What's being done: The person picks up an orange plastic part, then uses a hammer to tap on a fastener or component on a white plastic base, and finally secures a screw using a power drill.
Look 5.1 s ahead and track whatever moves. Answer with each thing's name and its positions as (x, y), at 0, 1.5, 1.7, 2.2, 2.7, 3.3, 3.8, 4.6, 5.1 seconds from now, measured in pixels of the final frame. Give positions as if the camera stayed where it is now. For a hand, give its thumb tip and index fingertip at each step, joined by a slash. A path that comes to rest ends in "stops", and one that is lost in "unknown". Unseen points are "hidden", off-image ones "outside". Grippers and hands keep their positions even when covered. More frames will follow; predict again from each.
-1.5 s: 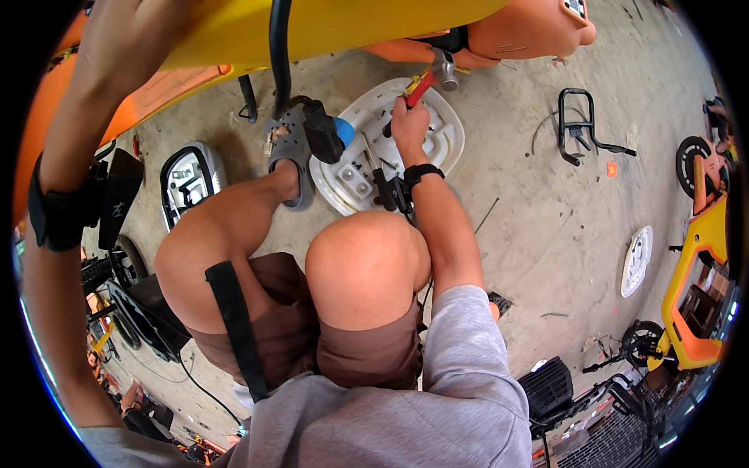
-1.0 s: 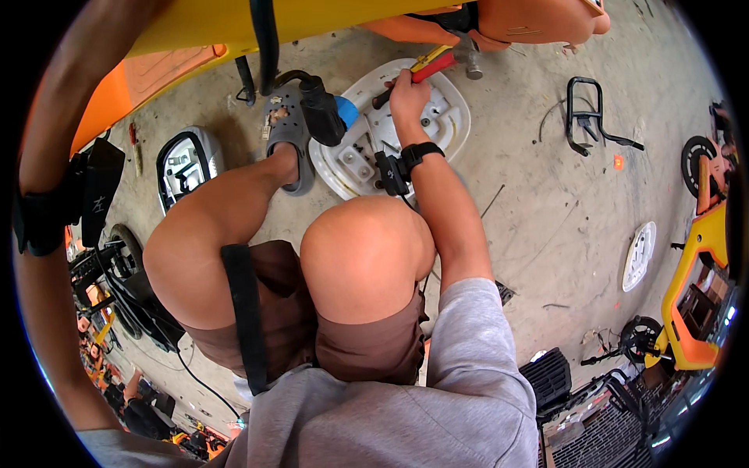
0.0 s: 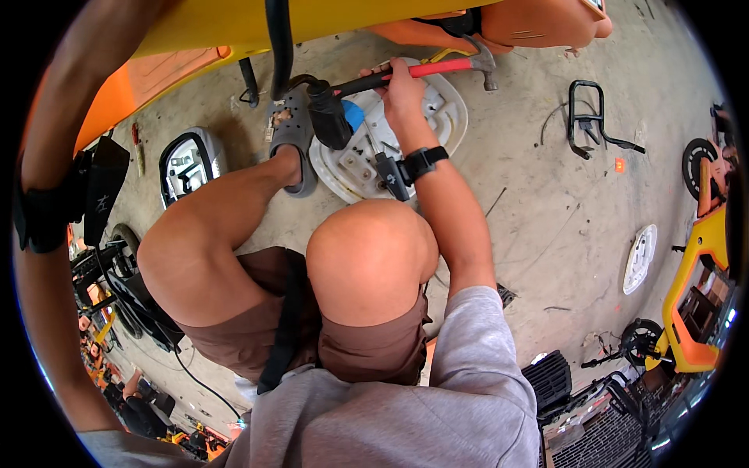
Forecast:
red and black claw hammer: (419, 71) (500, 145) (474, 173) (494, 197) (497, 224) stops
blue cordless drill: hidden hidden hidden hidden hidden (405, 331) (401, 327) (422, 345) (542, 232)
black drill battery pack: hidden hidden hidden hidden hidden hidden hidden (441, 360) (497, 275)
right hand: (393, 58)/(385, 64) (490, 158)/(496, 155) (475, 189)/(482, 184) (488, 212)/(499, 207) (484, 283)/(490, 276) (399, 348)/(413, 341) (407, 337)/(417, 327) (416, 346)/(426, 335) (507, 245)/(523, 229)

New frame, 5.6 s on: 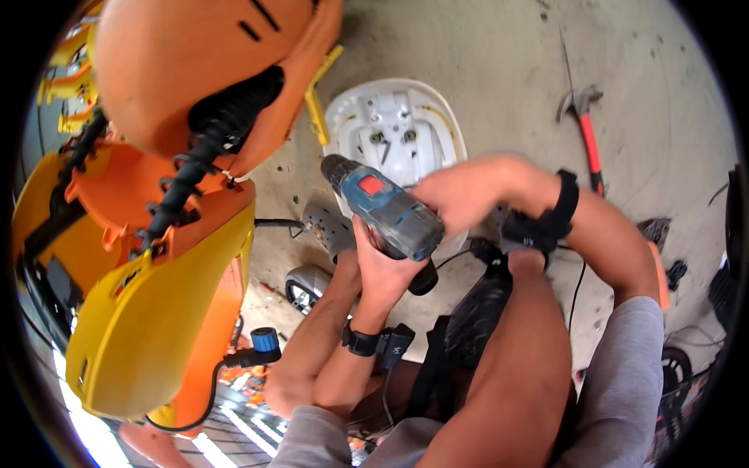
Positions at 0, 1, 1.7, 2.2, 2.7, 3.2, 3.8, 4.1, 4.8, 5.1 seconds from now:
blue cordless drill: (386, 213) (340, 197) (340, 190) (345, 186) (344, 186) (345, 187) (342, 190) (343, 189) (341, 195) (340, 196)
left hand: (433, 245)/(381, 199) (352, 226)/(325, 202) (357, 222)/(329, 201) (361, 219)/(334, 198) (358, 218)/(329, 198) (360, 219)/(333, 200) (363, 217)/(339, 201) (364, 216)/(343, 204) (365, 214)/(336, 201) (364, 214)/(335, 203)
right hand: (428, 237)/(403, 226) (336, 134)/(339, 123) (333, 138)/(336, 125) (334, 138)/(335, 126) (335, 136)/(330, 111) (323, 137)/(327, 114) (317, 135)/(327, 117) (318, 133)/(325, 117) (315, 134)/(320, 120) (315, 135)/(319, 120)

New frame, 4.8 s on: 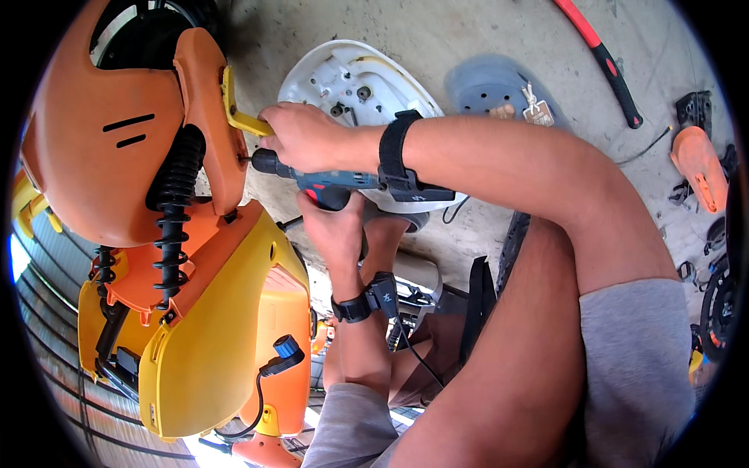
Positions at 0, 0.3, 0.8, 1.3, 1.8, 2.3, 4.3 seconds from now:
blue cordless drill: (326, 181) (325, 183) (327, 179) (318, 171) (318, 170) (314, 172) (321, 171)
right hand: (268, 144)/(270, 127) (268, 145)/(269, 127) (278, 144)/(294, 131) (306, 180)/(339, 175) (305, 177)/(342, 177) (303, 180)/(335, 175) (308, 171)/(330, 167)

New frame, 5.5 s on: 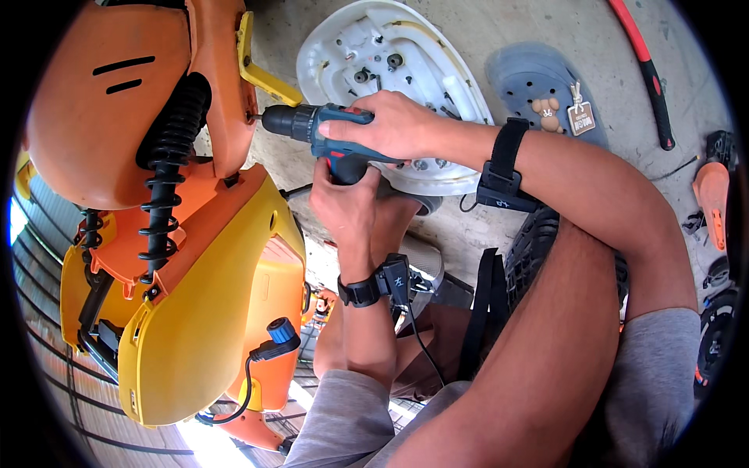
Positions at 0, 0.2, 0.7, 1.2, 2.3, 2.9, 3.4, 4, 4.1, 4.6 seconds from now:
blue cordless drill: (336, 136) (337, 135) (338, 135) (337, 133) (342, 134) (363, 136) (375, 288) outside (268, 438) (254, 427)
black drill battery pack: hidden hidden hidden hidden (363, 226) hidden hidden outside outside outside
left hand: (372, 167)/(344, 163) (372, 165)/(346, 162) (374, 165)/(347, 163) (373, 163)/(341, 161) (358, 176)/(331, 157) (402, 165)/(378, 157) (406, 333)/(345, 290) outside outside outside
right hand: (323, 137)/(351, 134) (325, 138)/(354, 134) (326, 137)/(355, 134) (327, 135)/(354, 134) (328, 130)/(356, 131) (350, 131)/(382, 141) unknown

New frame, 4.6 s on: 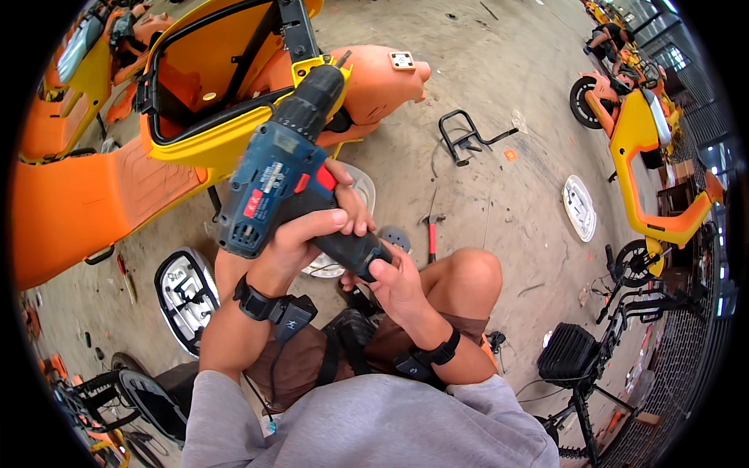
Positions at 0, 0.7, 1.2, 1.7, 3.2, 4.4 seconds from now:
blue cordless drill: (284, 173) (256, 198) (229, 233) (232, 227) (323, 258) (480, 70)
black drill battery pack: (374, 261) (354, 269) (327, 298) (308, 304) (495, 255) (611, 297)
left hand: (338, 214)/(346, 174) (304, 217)/(305, 183) (268, 251)/(275, 210) (268, 255)/(271, 220) (328, 288)/(332, 274) (502, 97)/(491, 115)
right hand: (377, 262)/(353, 244) (356, 264)/(337, 261) (340, 292)/(317, 275) (327, 282)/(303, 283) (524, 266)/(470, 228) (619, 297)/(605, 305)

